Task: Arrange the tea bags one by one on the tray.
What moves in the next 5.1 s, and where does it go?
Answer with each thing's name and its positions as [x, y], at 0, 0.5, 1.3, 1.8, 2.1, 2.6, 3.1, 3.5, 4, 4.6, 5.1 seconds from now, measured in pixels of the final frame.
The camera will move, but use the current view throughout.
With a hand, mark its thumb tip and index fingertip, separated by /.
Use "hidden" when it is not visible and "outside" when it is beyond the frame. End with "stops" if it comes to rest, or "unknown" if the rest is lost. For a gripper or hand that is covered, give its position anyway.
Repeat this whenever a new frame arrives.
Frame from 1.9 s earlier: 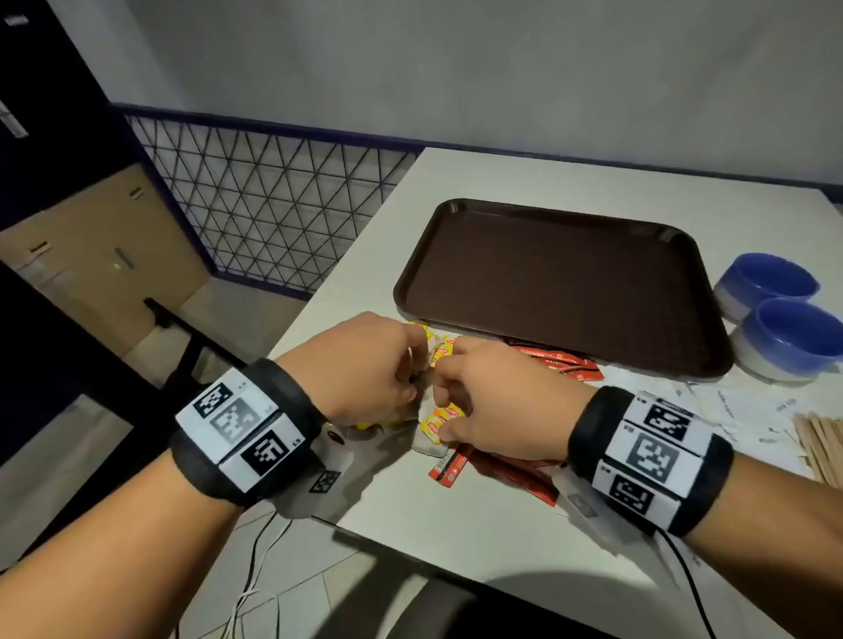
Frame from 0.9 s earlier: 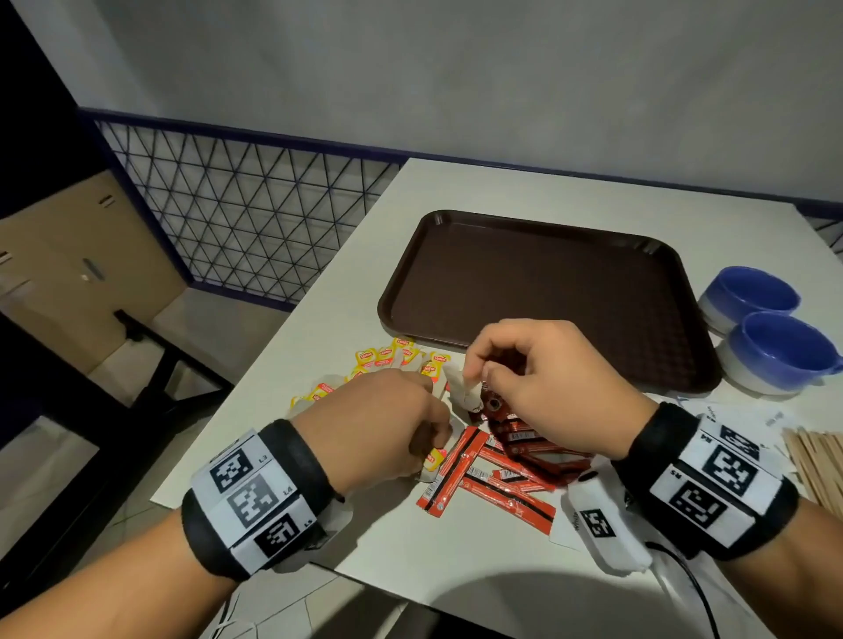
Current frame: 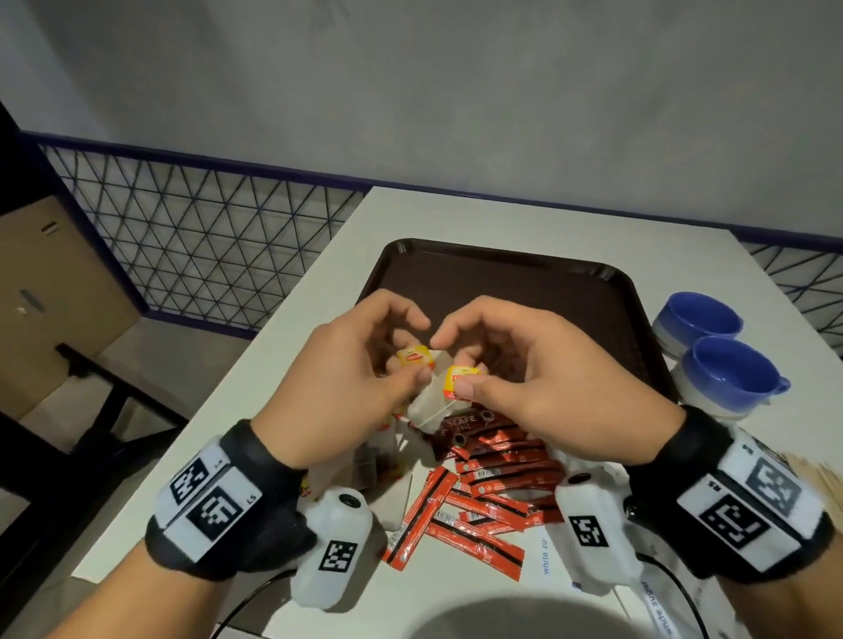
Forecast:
tea bag with yellow tag: [418, 382] [441, 370] [443, 376] [450, 364] [448, 359] [450, 381] [447, 381] [436, 368] [417, 313] [401, 224] [404, 245]
tea bag with yellow tag: [447, 399] [470, 377] [461, 369] [464, 360] [460, 361] [462, 384] [466, 371] [450, 365] [451, 309] [487, 308] [493, 322]
left hand: [430, 372]/[428, 331] [440, 351]/[423, 354] [448, 345]/[451, 340] [443, 332]/[452, 325] [435, 330]/[448, 324] [447, 358]/[427, 327] [451, 368]/[430, 325] [444, 353]/[417, 314] [422, 312]/[418, 308] [393, 228]/[392, 224] [394, 247]/[392, 240]
right hand: [450, 383]/[436, 351] [475, 357]/[473, 330] [478, 343]/[480, 322] [481, 332]/[480, 326] [475, 346]/[476, 328] [471, 358]/[463, 347] [471, 344]/[467, 331] [458, 344]/[451, 324] [468, 284]/[458, 275] [495, 291]/[491, 285] [501, 312]/[494, 298]

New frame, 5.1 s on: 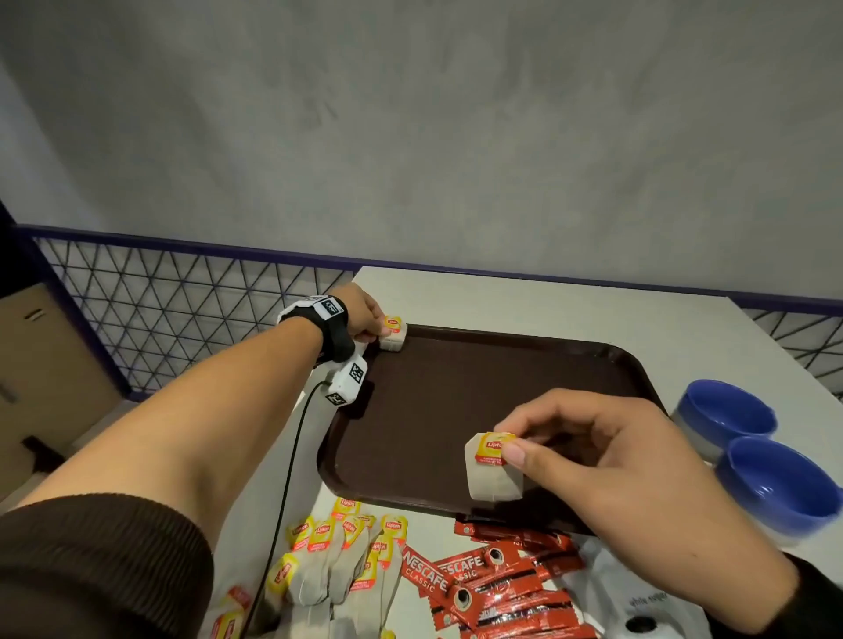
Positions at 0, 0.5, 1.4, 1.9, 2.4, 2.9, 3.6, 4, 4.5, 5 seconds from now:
tea bag with yellow tag: [494, 466] [489, 461] [435, 441] [426, 428] [380, 336] [390, 336] [384, 343] stops
left hand: [382, 335]/[379, 329] [385, 331]/[379, 323] [428, 434]/[423, 422] [415, 419]/[411, 404] [369, 334]/[369, 326] [389, 337]/[382, 328] [354, 361]/[351, 364] [312, 566]/[332, 521] [322, 559]/[309, 546] [310, 553]/[312, 534]
right hand: [504, 452]/[494, 438] [498, 447]/[488, 435] [449, 424]/[446, 410] [453, 417]/[444, 398] [468, 439]/[458, 411] [483, 445]/[472, 414] [427, 509]/[411, 496] [340, 536]/[353, 520] [348, 538]/[356, 528] [358, 487]/[343, 482]

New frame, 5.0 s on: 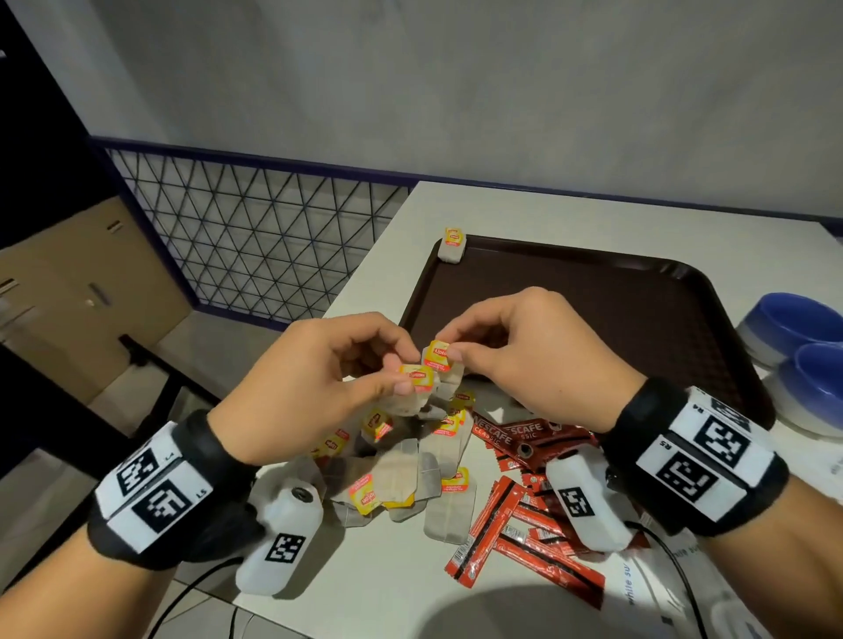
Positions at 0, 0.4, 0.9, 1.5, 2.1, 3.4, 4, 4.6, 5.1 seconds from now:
bunch of tea bags: [412, 387] [429, 392] [359, 386] [363, 410] [412, 401] [439, 399] [414, 381] [405, 394] [428, 417]
left hand: [413, 388]/[416, 372] [425, 389]/[423, 375] [364, 371]/[370, 362] [380, 390]/[380, 389] [416, 385]/[419, 377] [441, 395]/[449, 385] [416, 364]/[426, 346] [408, 376]/[418, 363] [422, 402]/[433, 394]
right hand: [447, 347]/[434, 342] [438, 351]/[425, 345] [442, 383]/[448, 392] [422, 409]/[432, 395] [431, 355]/[424, 346] [460, 380]/[473, 377] [461, 415]/[480, 414] [451, 412]/[463, 418] [439, 383]/[444, 386]

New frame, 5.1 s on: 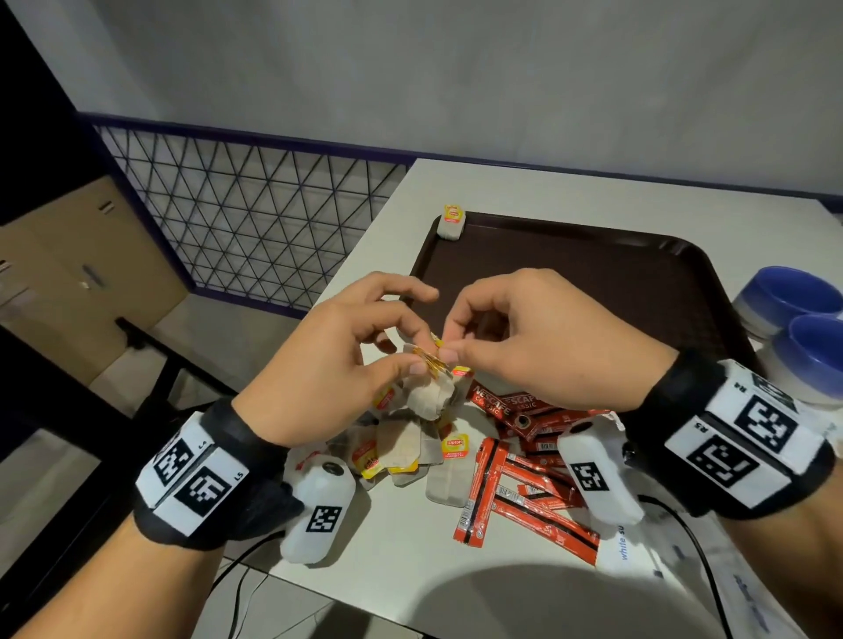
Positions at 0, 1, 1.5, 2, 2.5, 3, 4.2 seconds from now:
bunch of tea bags: [431, 382] [321, 375] [348, 383] [402, 392] [428, 377] [433, 379] [363, 347]
left hand: [425, 369]/[435, 359] [316, 357]/[324, 344] [345, 363]/[353, 353] [400, 379]/[403, 368] [422, 358]/[423, 345] [418, 367]/[423, 348] [356, 328]/[365, 308]
right hand: [441, 349]/[446, 352] [390, 497]/[397, 450] [425, 358]/[425, 358] [443, 332]/[434, 312] [445, 333]/[449, 318] [445, 331]/[446, 316] [466, 390]/[463, 392]

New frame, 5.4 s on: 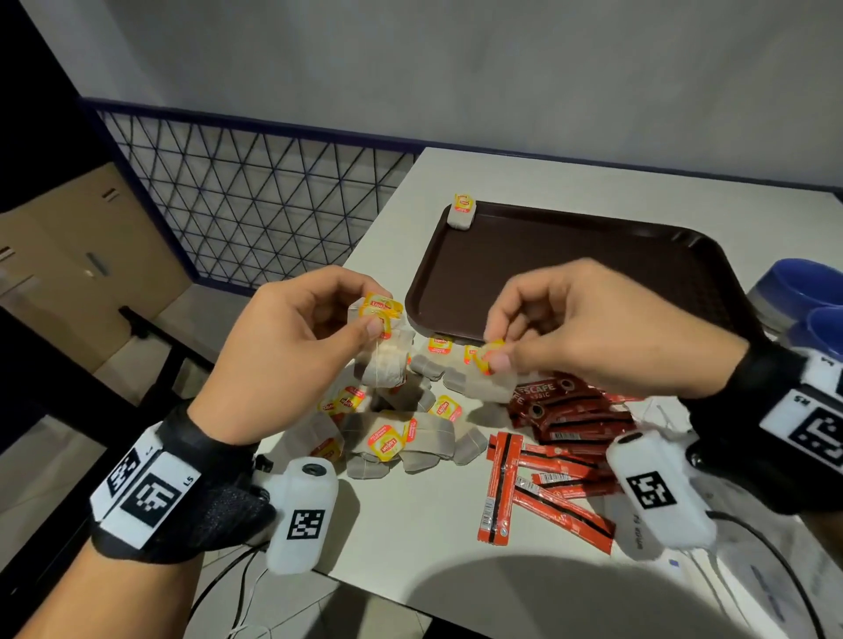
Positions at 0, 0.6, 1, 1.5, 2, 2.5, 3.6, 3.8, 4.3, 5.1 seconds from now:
tea bag with yellow tag: [490, 372] [502, 254] [513, 230] [489, 264] [483, 258] [478, 242] [460, 222] [461, 217] [460, 216] [457, 204]
bunch of tea bags: [383, 343] [403, 326] [412, 323] [463, 336] [470, 333] [443, 316] [380, 302] [385, 299] [395, 298] [420, 291]
left hand: [377, 322]/[387, 303] [400, 306]/[414, 290] [407, 304]/[420, 288] [457, 317]/[471, 294] [468, 313]/[482, 288] [438, 301]/[452, 275] [378, 296]/[387, 271] [386, 294]/[393, 270] [393, 292]/[401, 268] [418, 275]/[423, 251]
right hand: [488, 367]/[493, 346] [518, 227]/[508, 220] [536, 208]/[515, 202] [485, 237]/[468, 231] [483, 238]/[479, 228] [485, 220]/[482, 201] [463, 207]/[459, 203] [465, 204]/[462, 201] [474, 204]/[469, 202] [426, 279]/[438, 256]

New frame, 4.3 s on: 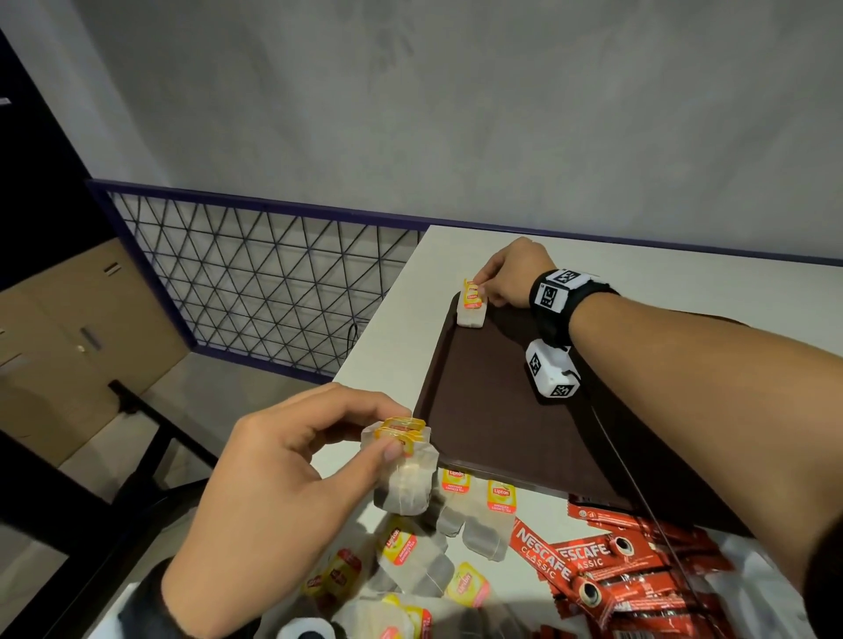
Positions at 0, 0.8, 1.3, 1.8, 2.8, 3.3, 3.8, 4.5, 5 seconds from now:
tea bag with yellow tag: [472, 307] [477, 330] stops
bunch of tea bags: [403, 465] [437, 471] [476, 499] [457, 467] [435, 464] [440, 463] [439, 459] [429, 450] [433, 449]
left hand: [400, 451]/[411, 427] [432, 440]/[440, 414] [487, 529]/[476, 406] [479, 532]/[488, 472] [461, 508]/[467, 456] [461, 510]/[468, 453] [459, 509]/[467, 446] [447, 490]/[455, 443] [448, 498]/[460, 451]
right hand: [486, 293]/[480, 291] [446, 467]/[460, 418] [504, 503]/[490, 481] [487, 474]/[494, 425] [494, 443]/[482, 427] [508, 427]/[497, 419] [488, 435]/[484, 419] [485, 417]/[478, 407] [493, 414]/[486, 401]

